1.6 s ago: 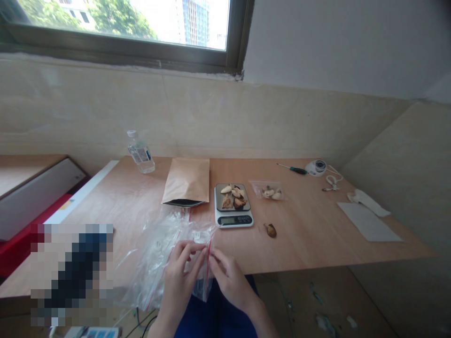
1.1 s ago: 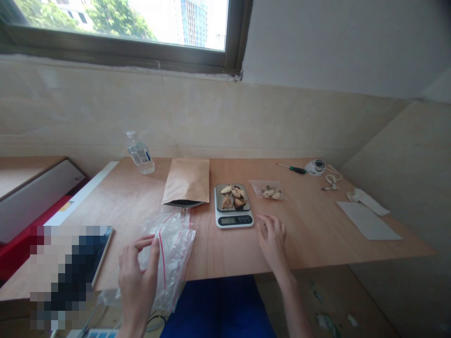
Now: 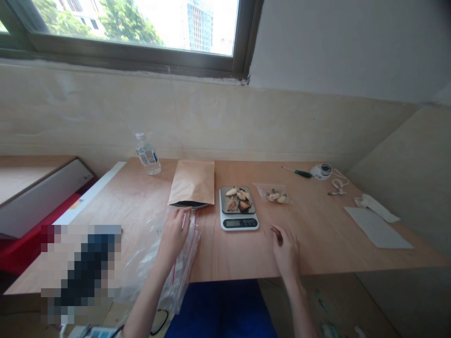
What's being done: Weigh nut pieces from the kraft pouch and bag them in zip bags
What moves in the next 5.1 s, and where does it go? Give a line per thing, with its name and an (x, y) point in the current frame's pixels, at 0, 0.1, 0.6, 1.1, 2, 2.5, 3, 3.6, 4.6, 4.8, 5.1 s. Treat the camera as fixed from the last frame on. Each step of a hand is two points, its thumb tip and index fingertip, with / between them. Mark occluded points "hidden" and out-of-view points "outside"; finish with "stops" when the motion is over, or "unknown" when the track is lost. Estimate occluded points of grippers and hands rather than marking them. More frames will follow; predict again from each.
dark-shelled nut piece: hidden hidden hidden hidden (207, 210) (224, 199) (228, 199) stops
left hand: (188, 215)/(191, 210) (192, 210)/(196, 204) (197, 202)/(198, 199) (194, 204)/(195, 201) (206, 213)/(210, 215) (219, 202)/(223, 204) (218, 201)/(223, 198) (185, 253)/(184, 241) (184, 242)/(187, 234) (187, 245)/(191, 237) (185, 246)/(189, 240)
right hand: (274, 232)/(271, 227) (275, 233)/(271, 229) (274, 234)/(271, 230) (275, 234)/(270, 230) (274, 234)/(270, 230) (274, 234)/(270, 230) (275, 234)/(270, 230) (274, 234)/(270, 230) (255, 217)/(256, 208) (237, 207)/(240, 198) (237, 212)/(241, 205)

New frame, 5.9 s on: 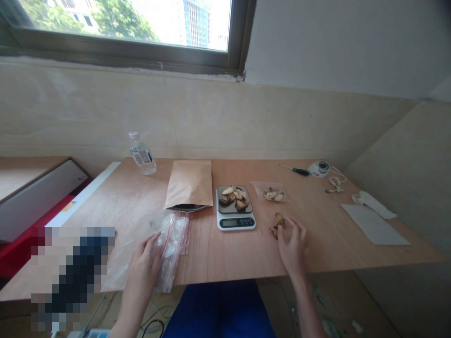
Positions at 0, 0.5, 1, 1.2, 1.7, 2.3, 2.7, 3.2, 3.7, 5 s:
clear zip bag with red seal: (149, 238) (153, 235) (184, 228) (210, 236) (196, 214) (208, 219) (206, 227) (201, 225) (204, 223) hidden
dark-shelled nut piece: (224, 201) (224, 201) (224, 201) (224, 201) (224, 201) (224, 201) (224, 201) (224, 201) (219, 212) hidden
brown and cream nut piece: (240, 206) (240, 206) (240, 206) (240, 206) (240, 204) (234, 206) (216, 228) (206, 226) (212, 227) hidden
left hand: (160, 247)/(161, 235) (169, 239)/(168, 241) (194, 237)/(192, 235) (208, 240)/(207, 242) (197, 217)/(194, 217) (203, 212)/(203, 214) (201, 214)/(203, 213) (190, 215)/(198, 210) (195, 215)/(201, 216) unknown
right hand: (280, 227)/(284, 218) (275, 232)/(273, 227) (236, 243)/(230, 234) (220, 242)/(216, 249) (243, 212)/(242, 203) (238, 209)/(230, 203) (218, 229)/(207, 234) (230, 205)/(226, 199) (219, 204)/(220, 202) (231, 191)/(229, 188)

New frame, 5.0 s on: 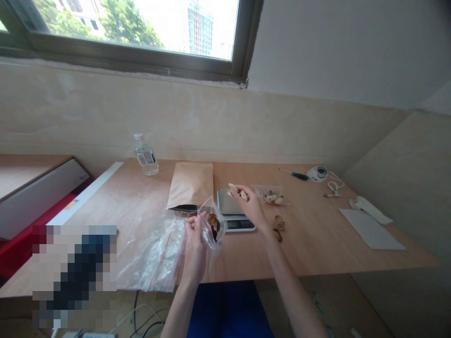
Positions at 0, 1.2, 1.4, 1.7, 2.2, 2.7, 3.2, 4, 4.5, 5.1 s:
clear zip bag with red seal: hidden (203, 222) (202, 222) (202, 223) (209, 224) (221, 237) (224, 233) (226, 234) (226, 233) (220, 239)
bunch of pale nut pieces: (237, 192) (206, 221) (205, 224) (203, 222) (207, 225) (220, 236) (217, 233) (220, 235) (220, 232) (219, 237)
right hand: (233, 193)/(231, 190) (211, 215)/(214, 214) (212, 219)/(215, 220) (208, 229)/(205, 221) (227, 225)/(222, 227) (238, 230)/(230, 228) (248, 221)/(244, 221) (252, 222)/(249, 221) (254, 221)/(251, 221) (219, 223)/(217, 228)

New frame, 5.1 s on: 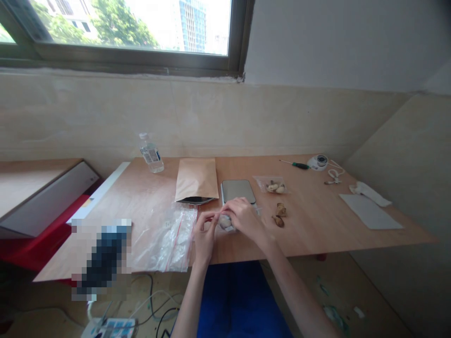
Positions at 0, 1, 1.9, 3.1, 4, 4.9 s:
left hand: (218, 217)/(218, 216) (218, 218)/(219, 216) (222, 217)/(221, 216) (226, 223)/(228, 222) (218, 220)/(218, 219) (204, 210)/(214, 216)
right hand: (224, 210)/(223, 215) (224, 214)/(225, 216) (230, 213)/(229, 219) (234, 216)/(233, 223) (236, 217)/(236, 222) (248, 211)/(243, 215)

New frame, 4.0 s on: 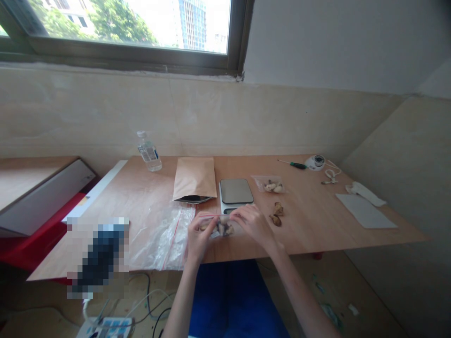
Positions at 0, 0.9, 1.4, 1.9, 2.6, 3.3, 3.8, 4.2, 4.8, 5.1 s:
clear zip bag with red seal: (220, 227) (228, 223) (273, 187) stops
dark brown oval nut piece: (276, 220) (276, 220) (276, 220) (276, 220) (255, 206) (238, 194) stops
tan nut piece: (278, 209) (278, 209) (278, 209) (278, 209) (256, 198) (237, 188) stops
bunch of pale nut pieces: (220, 228) (224, 224) (272, 189) stops
left hand: (216, 218)/(216, 218) (202, 209)/(212, 215) (212, 216)/(220, 219) (216, 217)/(223, 222) (216, 217)/(222, 223) (211, 220)/(219, 223) (186, 196)/(194, 187) (196, 187)/(199, 184) stops
right hand: (234, 216)/(234, 221) (246, 210)/(240, 214) (287, 172)/(293, 173) (271, 187)/(276, 180) (260, 202)/(257, 203) (242, 186)/(238, 182) (210, 215)/(201, 208) (203, 198)/(197, 191) (209, 197)/(202, 196) (213, 199)/(209, 200)

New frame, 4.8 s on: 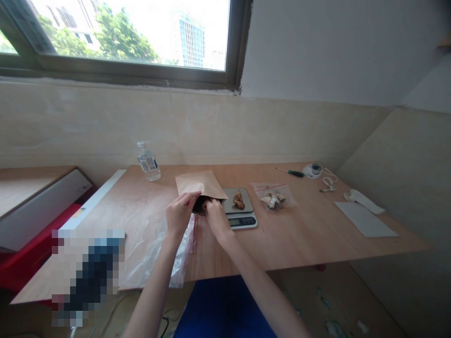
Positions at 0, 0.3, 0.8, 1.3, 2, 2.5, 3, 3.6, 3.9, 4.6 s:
small dark nut piece: hidden (210, 204) (228, 202) stops
right hand: (209, 207)/(202, 206) (213, 209)/(210, 210) (226, 203)/(223, 201) (203, 206)/(195, 202) (245, 205)/(242, 206) (233, 216)/(227, 204) (192, 203)/(189, 198) (206, 208)/(202, 204) (207, 211)/(202, 205) (240, 209)/(237, 209)

